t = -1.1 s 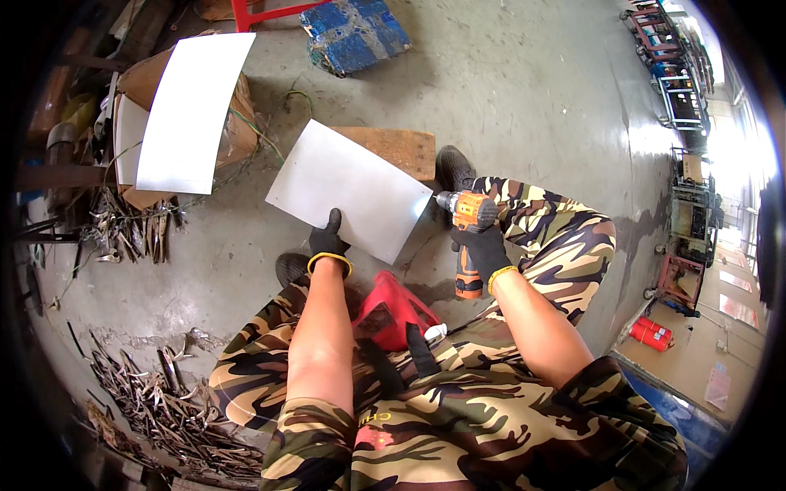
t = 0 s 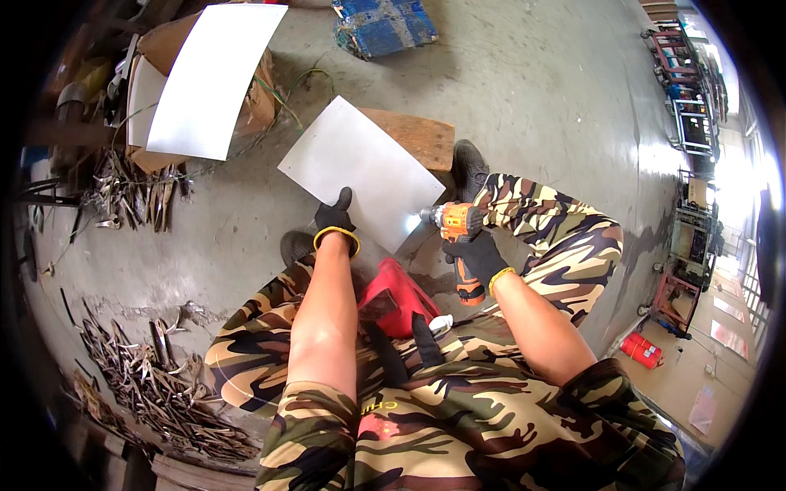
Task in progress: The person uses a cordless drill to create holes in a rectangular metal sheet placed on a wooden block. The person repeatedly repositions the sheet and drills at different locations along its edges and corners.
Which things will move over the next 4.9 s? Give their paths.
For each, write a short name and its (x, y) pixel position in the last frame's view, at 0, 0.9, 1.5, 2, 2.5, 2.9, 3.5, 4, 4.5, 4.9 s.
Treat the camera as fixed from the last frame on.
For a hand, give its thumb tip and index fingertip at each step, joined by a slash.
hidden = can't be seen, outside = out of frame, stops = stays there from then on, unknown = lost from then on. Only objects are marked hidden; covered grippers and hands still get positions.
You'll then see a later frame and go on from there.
orange cordless drill: (462, 230) (466, 230) (452, 231) (452, 226) (442, 246) (489, 195) (497, 163) (451, 128) (434, 128) (425, 134)
small rectangular metal sheet: (361, 173) (368, 172) (369, 173) (370, 171) (371, 168) (396, 172) (422, 159) (403, 156) stops
left hand: (353, 187)/(344, 195) (356, 185)/(345, 197) (360, 181)/(350, 191) (364, 180)/(353, 185) (370, 181)/(355, 188) (405, 196)/(404, 197) (435, 187)/(433, 190) (358, 179)/(353, 188) (385, 156)/(340, 176) (392, 156)/(377, 160)
right hand: (450, 247)/(452, 246) (450, 246)/(454, 245) (450, 247)/(457, 237) (448, 245)/(457, 236) (445, 268)/(453, 254) (476, 224)/(478, 205) (483, 195)/(485, 174) (443, 155)/(446, 140) (425, 155)/(431, 144) (419, 160)/(421, 144)

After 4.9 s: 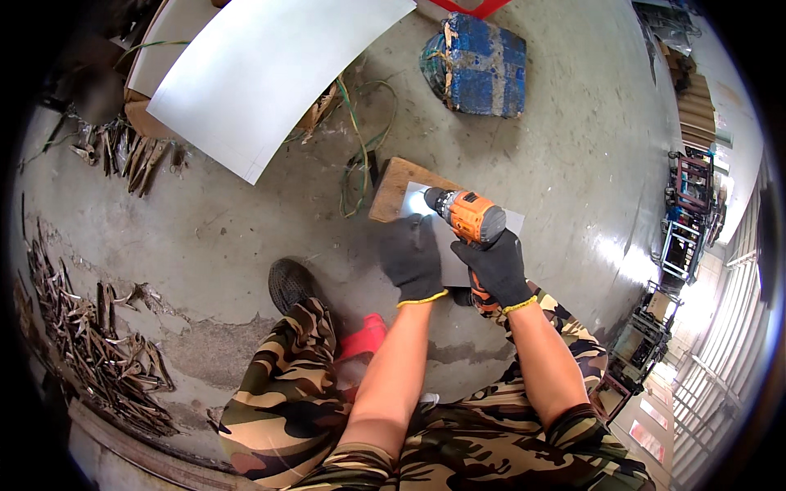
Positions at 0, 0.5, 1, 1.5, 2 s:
left hand: (424, 222)/(405, 217) (437, 219)/(434, 210) (438, 217)/(432, 204) stops

